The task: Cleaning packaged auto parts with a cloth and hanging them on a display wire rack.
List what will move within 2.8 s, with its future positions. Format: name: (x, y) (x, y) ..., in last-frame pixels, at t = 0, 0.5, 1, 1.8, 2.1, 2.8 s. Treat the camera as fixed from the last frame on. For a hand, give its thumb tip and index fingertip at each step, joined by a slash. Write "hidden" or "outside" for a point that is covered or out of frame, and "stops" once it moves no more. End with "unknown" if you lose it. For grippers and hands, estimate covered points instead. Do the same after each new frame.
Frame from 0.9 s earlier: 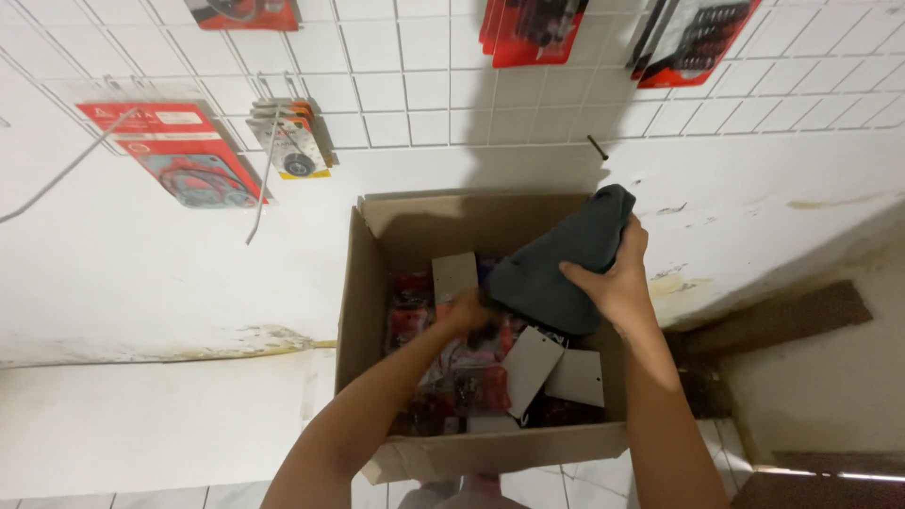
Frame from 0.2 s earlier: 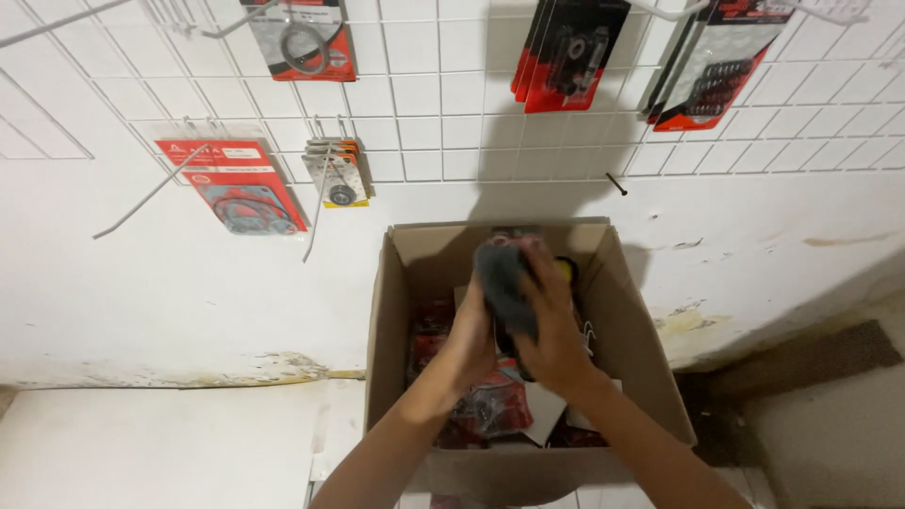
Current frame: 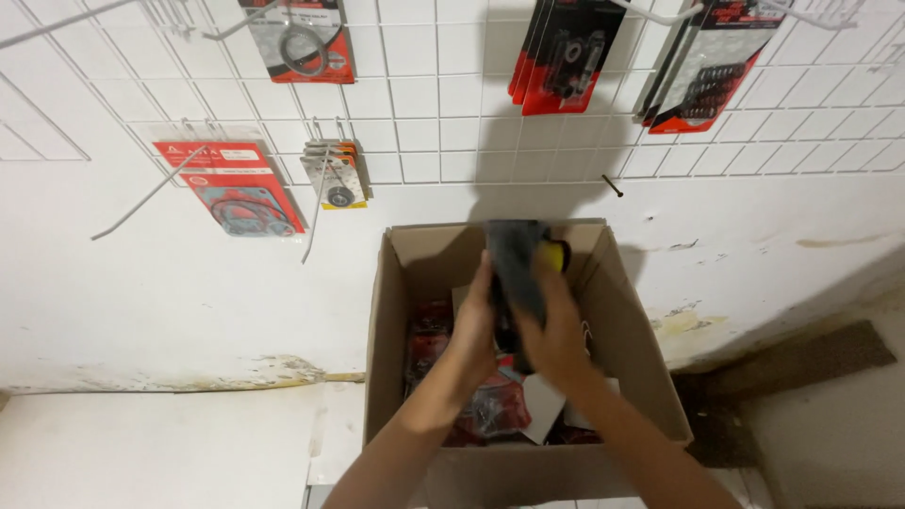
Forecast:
dark grey cleaning cloth: (518, 269) (493, 312) (521, 312) (532, 318) (555, 305) (538, 330)
packaged auto part with yellow cap: (532, 276) (507, 291) (497, 293) (518, 297) (533, 339) (522, 296)
left hand: (483, 245)/(510, 256) (471, 281)/(505, 277) (484, 297)/(526, 290) (497, 310)/(531, 304) (520, 329)/(543, 312) (501, 308)/(534, 316)
right hand: (518, 299)/(527, 262) (499, 354)/(490, 310) (511, 362)/(515, 325) (522, 371)/(537, 333) (543, 333)/(561, 296) (521, 382)/(539, 343)

